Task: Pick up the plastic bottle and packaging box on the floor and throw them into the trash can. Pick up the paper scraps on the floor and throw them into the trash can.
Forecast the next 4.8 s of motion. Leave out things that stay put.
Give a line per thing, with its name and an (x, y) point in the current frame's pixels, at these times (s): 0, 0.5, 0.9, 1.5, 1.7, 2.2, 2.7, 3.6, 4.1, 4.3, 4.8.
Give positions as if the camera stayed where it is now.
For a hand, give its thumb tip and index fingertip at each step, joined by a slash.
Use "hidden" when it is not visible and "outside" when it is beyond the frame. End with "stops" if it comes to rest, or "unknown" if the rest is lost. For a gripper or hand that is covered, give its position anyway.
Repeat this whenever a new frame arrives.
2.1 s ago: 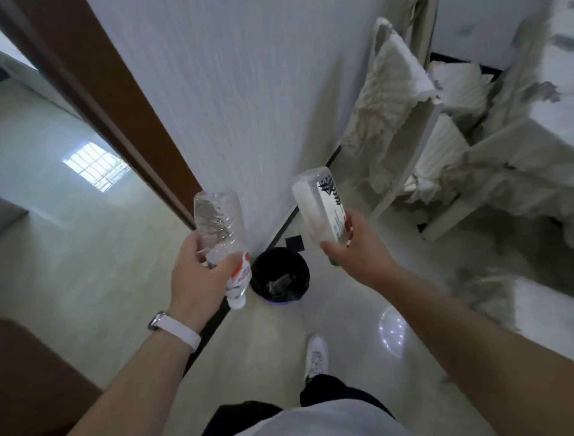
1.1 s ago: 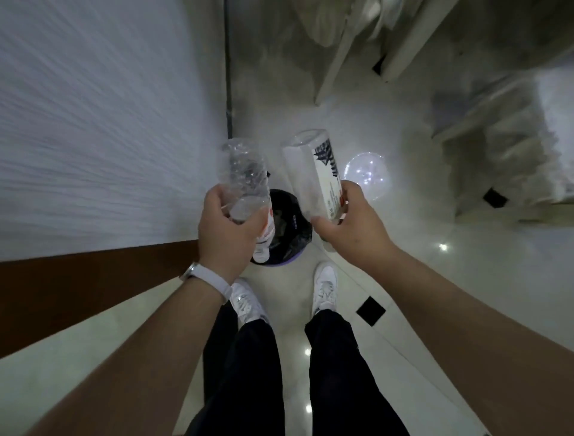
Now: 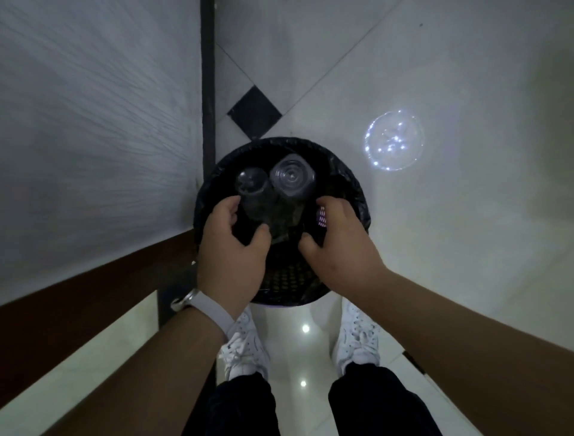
left hand: (265, 222)/(242, 192) (340, 187)/(301, 102) unknown
right hand: (303, 235)/(316, 200) (445, 196)/(451, 125) unknown

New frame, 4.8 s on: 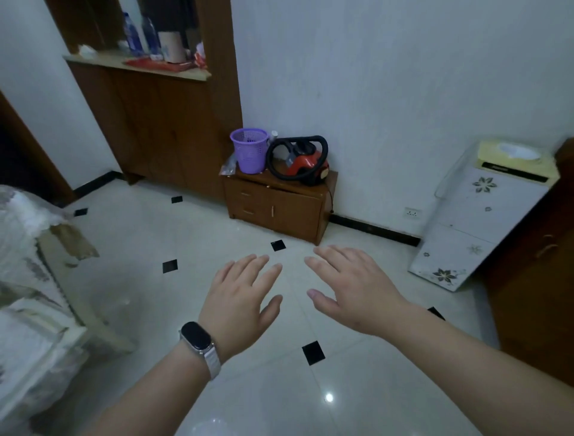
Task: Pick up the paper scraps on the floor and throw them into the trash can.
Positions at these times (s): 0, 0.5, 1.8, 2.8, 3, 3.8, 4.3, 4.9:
left hand: (277, 297)/(273, 271) (239, 199)/(232, 189) (131, 120)/(125, 114) (79, 94)/(70, 91) (59, 95)/(50, 94) outside outside outside
right hand: (312, 290)/(313, 263) (262, 200)/(259, 189) (145, 116)/(142, 110) (93, 92)/(86, 90) (76, 91)/(71, 91) outside outside outside

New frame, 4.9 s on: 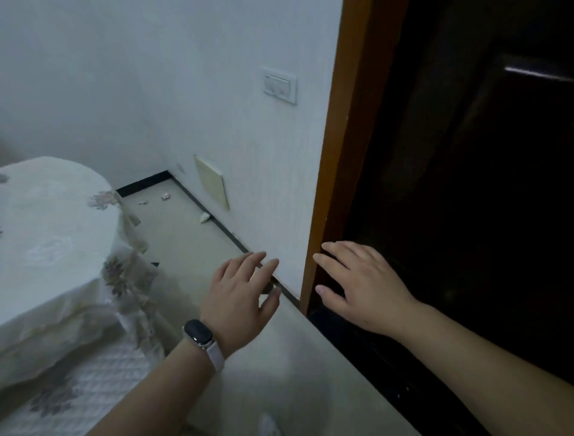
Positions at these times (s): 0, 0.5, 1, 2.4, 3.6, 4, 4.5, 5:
left hand: (274, 291)/(271, 264) (212, 216)/(207, 202) (198, 163)/(189, 158) (121, 122)/(119, 123) (159, 173)/(159, 173) (172, 197)/(173, 195) (178, 202)/(181, 200) (175, 201)/(178, 200)
right hand: (320, 286)/(318, 259) (246, 204)/(246, 191) (223, 150)/(221, 146) (150, 118)/(153, 118) (173, 177)/(176, 176) (186, 202)/(187, 200) (201, 216)/(200, 214) (195, 216)/(197, 217)

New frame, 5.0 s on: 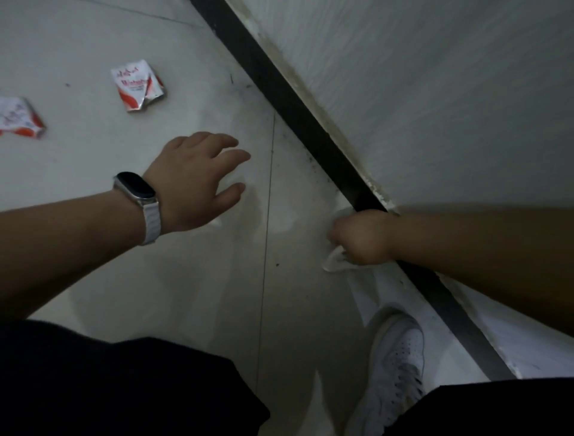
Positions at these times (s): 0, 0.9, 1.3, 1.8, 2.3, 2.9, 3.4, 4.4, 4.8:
flattened white paper cup: (339, 259) (133, 91) (139, 92) (202, 86) (200, 86) (212, 111) (225, 107) (257, 107) (243, 107)
crumpled red and white wrapper: (19, 118) (26, 111) (56, 127) (151, 92) (162, 113) (153, 144) (171, 147) (210, 124) (192, 129)
folded red and white wrapper: (137, 85) (137, 85) (137, 85) (152, 78) (171, 109) (172, 123) (181, 125) (210, 108) (191, 111)
left hand: (244, 184)/(244, 152) (42, 121)/outside (42, 123)/(40, 119) (156, 103)/(139, 65) (146, 108)/(140, 102) (142, 153)/(135, 110) (168, 145)/(159, 126) (205, 106)/(195, 102) (188, 109)/(179, 93)
right hand: (340, 253)/(336, 242) (134, 78)/(136, 74) (141, 80)/(144, 78) (207, 77)/(213, 75) (206, 76)/(210, 75) (217, 101)/(222, 100) (230, 100)/(233, 96) (263, 95)/(270, 93) (250, 95)/(254, 92)

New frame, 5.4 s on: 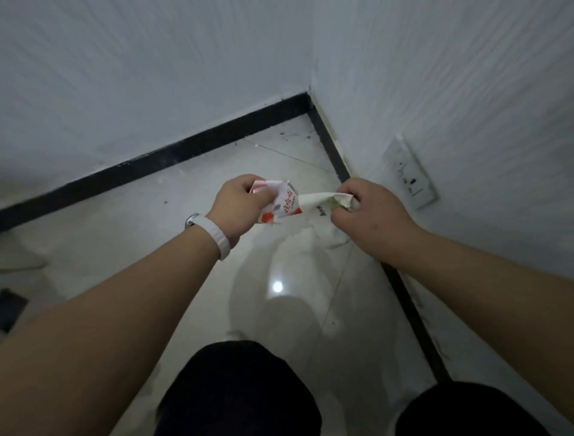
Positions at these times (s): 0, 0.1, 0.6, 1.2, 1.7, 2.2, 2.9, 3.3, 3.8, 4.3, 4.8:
flattened white paper cup: (326, 213) (325, 200) hidden hidden hidden hidden hidden hidden hidden hidden hidden
crumpled red and white wrapper: (270, 203) (253, 195) hidden hidden hidden hidden hidden hidden hidden hidden hidden
folded red and white wrapper: (286, 200) (275, 188) hidden hidden hidden hidden hidden hidden hidden hidden hidden
left hand: (275, 188)/(275, 195) (255, 173)/(257, 182) unknown
right hand: (332, 207)/(335, 207) (335, 191)/(337, 190) unknown

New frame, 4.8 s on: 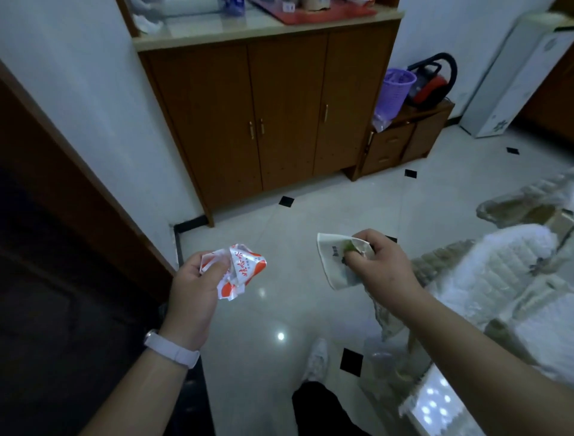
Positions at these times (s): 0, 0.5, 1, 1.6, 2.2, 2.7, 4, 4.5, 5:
flattened white paper cup: (341, 258) (350, 143) (371, 109) (406, 80) (495, 77) (537, 74) outside outside outside
crumpled red and white wrapper: (226, 274) (278, 143) (312, 106) (357, 71) (443, 59) (489, 60) outside outside outside
folded red and white wrapper: (248, 264) (292, 140) (323, 106) (367, 72) (452, 61) (498, 62) outside outside outside
left hand: (226, 257)/(229, 254) (278, 130)/(280, 131) (314, 99)/(316, 99) (362, 64)/(364, 65) (448, 54)/(451, 54) (494, 57)/(495, 59) outside outside outside
right hand: (350, 254)/(349, 254) (356, 141)/(356, 140) (376, 108)/(375, 106) (411, 80)/(410, 78) (500, 77)/(500, 76) (543, 74)/(541, 73) outside outside outside

